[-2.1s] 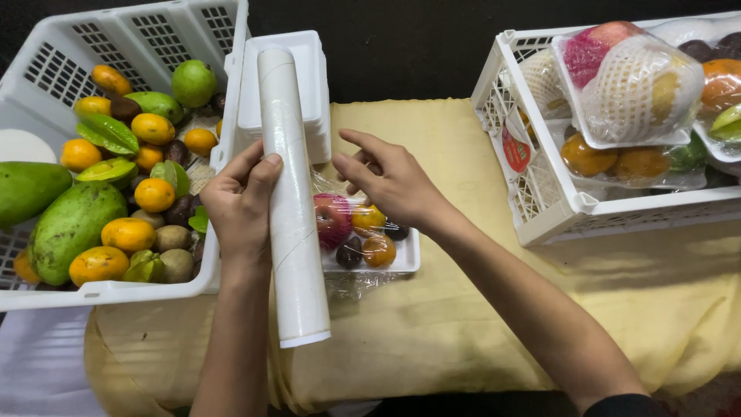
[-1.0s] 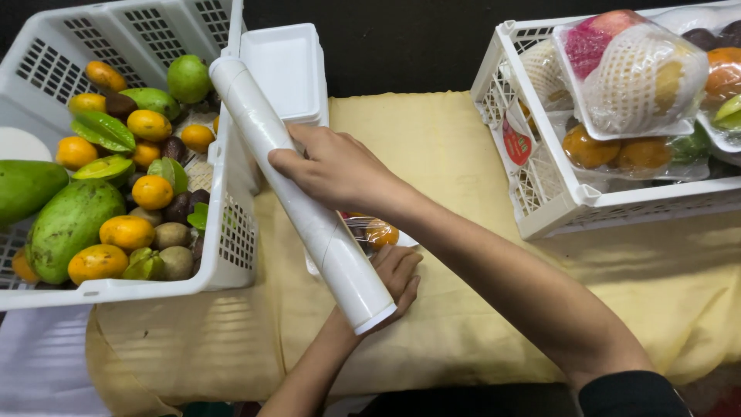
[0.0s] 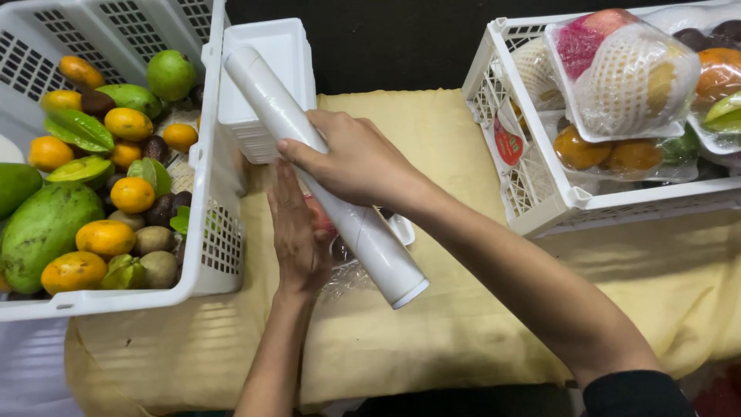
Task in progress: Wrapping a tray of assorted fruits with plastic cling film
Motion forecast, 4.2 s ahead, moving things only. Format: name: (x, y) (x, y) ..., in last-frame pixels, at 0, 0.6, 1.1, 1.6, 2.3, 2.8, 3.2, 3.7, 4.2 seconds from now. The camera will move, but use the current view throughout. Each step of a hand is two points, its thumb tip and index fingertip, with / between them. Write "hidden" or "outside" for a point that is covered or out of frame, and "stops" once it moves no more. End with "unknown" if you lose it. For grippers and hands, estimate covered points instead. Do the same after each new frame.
roll of cling film: (324, 176) (410, 163) (453, 160) (472, 175) (481, 186) (479, 190) (477, 189) (470, 195) (473, 184)
white foam tray of assorted fruits: (345, 232) (355, 221) (355, 218) (356, 220) (358, 219) (359, 218) (358, 221) (335, 211) (331, 213)
left hand: (321, 237)/(288, 166) (349, 237)/(320, 170) (360, 236)/(332, 175) (365, 234)/(342, 178) (365, 235)/(348, 186) (364, 232)/(347, 185) (346, 235)/(305, 188) (322, 221)/(284, 181) (315, 226)/(281, 185)
right hand: (284, 146)/(301, 138) (375, 135)/(384, 119) (417, 147)/(441, 126) (445, 138)/(455, 111) (460, 158)/(465, 128) (466, 173)/(465, 138) (462, 174)/(458, 145) (462, 188)/(450, 152) (462, 181)/(451, 159)

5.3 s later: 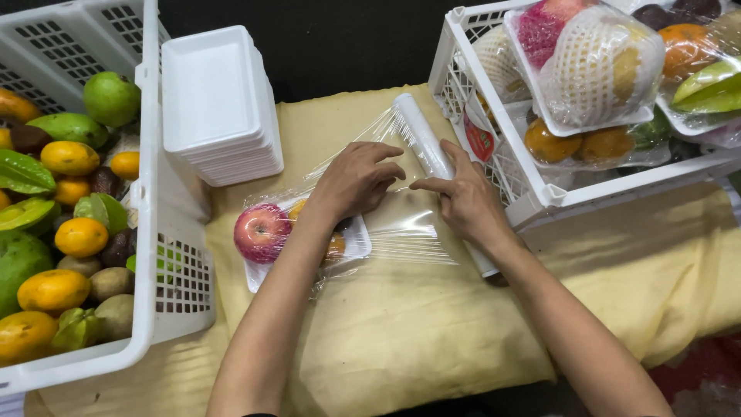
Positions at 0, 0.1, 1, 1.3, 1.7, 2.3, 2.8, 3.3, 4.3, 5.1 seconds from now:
left hand: (392, 180)/(396, 177) (392, 183)/(395, 182) (401, 195)/(410, 190) (396, 192)/(405, 187) (399, 184)/(403, 178) (433, 254)/(412, 244) (419, 289)/(407, 280) (398, 310)/(392, 307) (398, 177)/(394, 164) (376, 151)/(375, 151)
right hand: (443, 190)/(414, 185) (442, 190)/(415, 189) (436, 189)/(427, 210) (435, 185)/(428, 208) (435, 190)/(413, 187) (431, 191)/(410, 188) (429, 192)/(411, 187) (431, 196)/(410, 189) (440, 190)/(416, 173) (440, 201)/(416, 169)

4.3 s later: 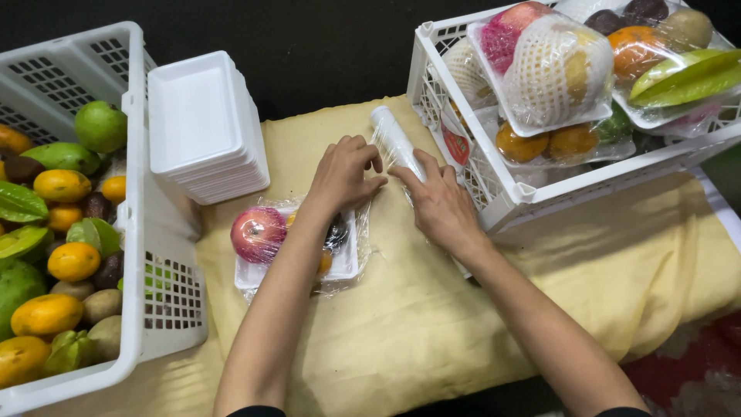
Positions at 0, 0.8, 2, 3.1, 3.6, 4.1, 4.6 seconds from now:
roll of cling film: (425, 190) (427, 192) (435, 196) (438, 197) (437, 194) (444, 188) (445, 189)
left hand: (381, 183)/(375, 170) (358, 159)/(357, 159) (345, 158)/(347, 148) (360, 149)/(358, 144) (316, 132)/(319, 136) (361, 125)/(361, 127) (358, 125)/(355, 125)
right hand: (419, 193)/(396, 178) (420, 203)/(395, 174) (428, 208)/(401, 177) (432, 204)/(409, 176) (432, 204)/(409, 173) (420, 198)/(410, 158) (349, 207)/(351, 206)

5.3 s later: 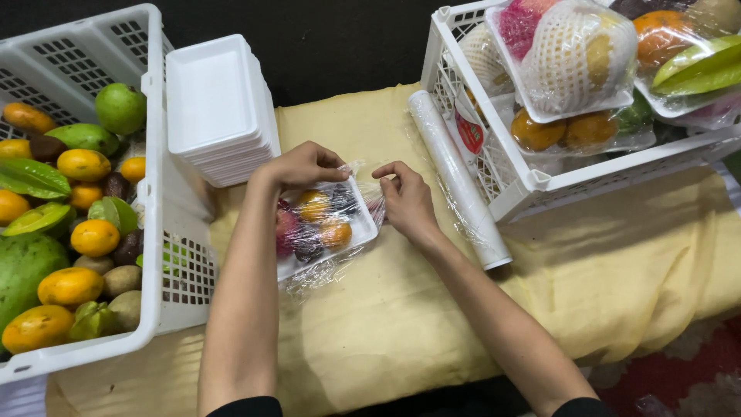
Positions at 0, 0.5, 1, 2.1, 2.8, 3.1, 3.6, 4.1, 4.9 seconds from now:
white foam tray of assorted fruits: (315, 224) (331, 223) (349, 230) (342, 227) (342, 228) (342, 228) (344, 233) stops
left hand: (349, 177)/(349, 177) (344, 150)/(346, 154) (352, 149)/(346, 158) (309, 140)/(309, 148) (312, 143)/(311, 148) (324, 136)/(322, 142) (320, 141)/(319, 147) (324, 141)/(322, 149) (316, 152)/(314, 158)
right hand: (385, 183)/(374, 175) (387, 157)/(376, 154) (376, 144)/(367, 141) (352, 160)/(363, 174) (354, 140)/(354, 154) (346, 153)/(348, 148) (342, 171)/(347, 170) (357, 154)/(362, 142) (356, 170)/(354, 154)

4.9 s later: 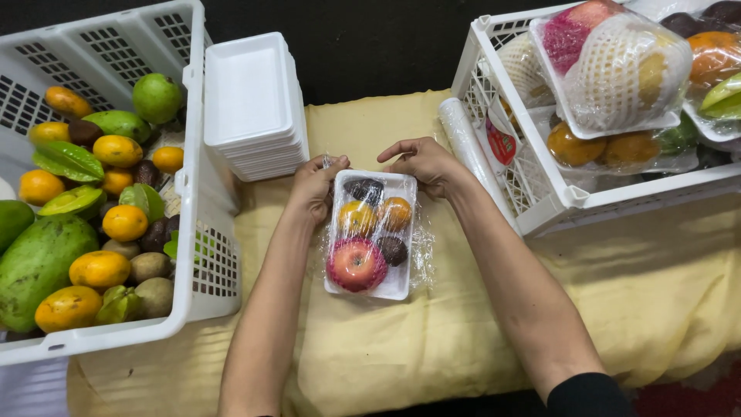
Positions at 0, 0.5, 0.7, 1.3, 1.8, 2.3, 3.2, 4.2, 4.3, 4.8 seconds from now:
white foam tray of assorted fruits: (372, 234) (372, 235) (372, 235) (380, 195) (391, 190) (393, 191) (377, 152) (367, 187) (367, 186) (373, 192)
left hand: (345, 154)/(342, 160) (355, 159)/(348, 163) (355, 158)/(347, 163) (336, 137)/(333, 149) (345, 140)/(351, 138) (328, 148)/(335, 129) (337, 141)/(348, 135) (340, 146)/(339, 149) (342, 142)/(341, 148) (343, 155)/(345, 152)
right hand: (384, 175)/(383, 159) (387, 174)/(383, 155) (385, 138)/(382, 134) (370, 132)/(377, 140) (395, 123)/(404, 142) (401, 122)/(405, 139) (437, 109)/(431, 130) (385, 136)/(389, 142) (385, 134)/(391, 142) (391, 133)/(391, 124)

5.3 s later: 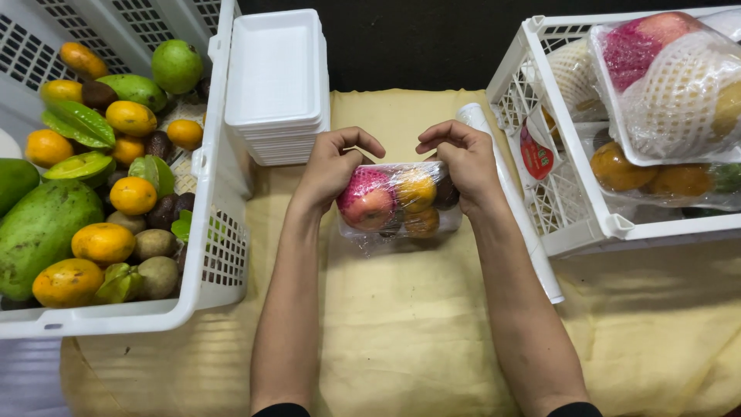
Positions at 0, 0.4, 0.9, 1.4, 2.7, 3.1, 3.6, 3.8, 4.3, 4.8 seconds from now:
white foam tray of assorted fruits: (397, 199) (397, 198) (395, 198) (401, 152) (398, 183) (404, 184) (409, 187) stops
left hand: (354, 163)/(381, 150) (377, 149)/(381, 175) (319, 132)/(384, 154) (286, 125)/(370, 115) (354, 189)/(363, 157) (395, 153)/(396, 144) (413, 152)/(408, 151) (409, 138)/(409, 148) (412, 154)/(410, 147) (411, 151)/(412, 140)
right hand: (441, 157)/(423, 137) (444, 157)/(429, 143) (413, 144)/(405, 149) (449, 119)/(442, 130) (413, 152)/(419, 119) (419, 142)/(422, 136) (430, 127)/(430, 131) (429, 123)/(429, 123) (453, 146)/(433, 130) (451, 142)/(440, 128)

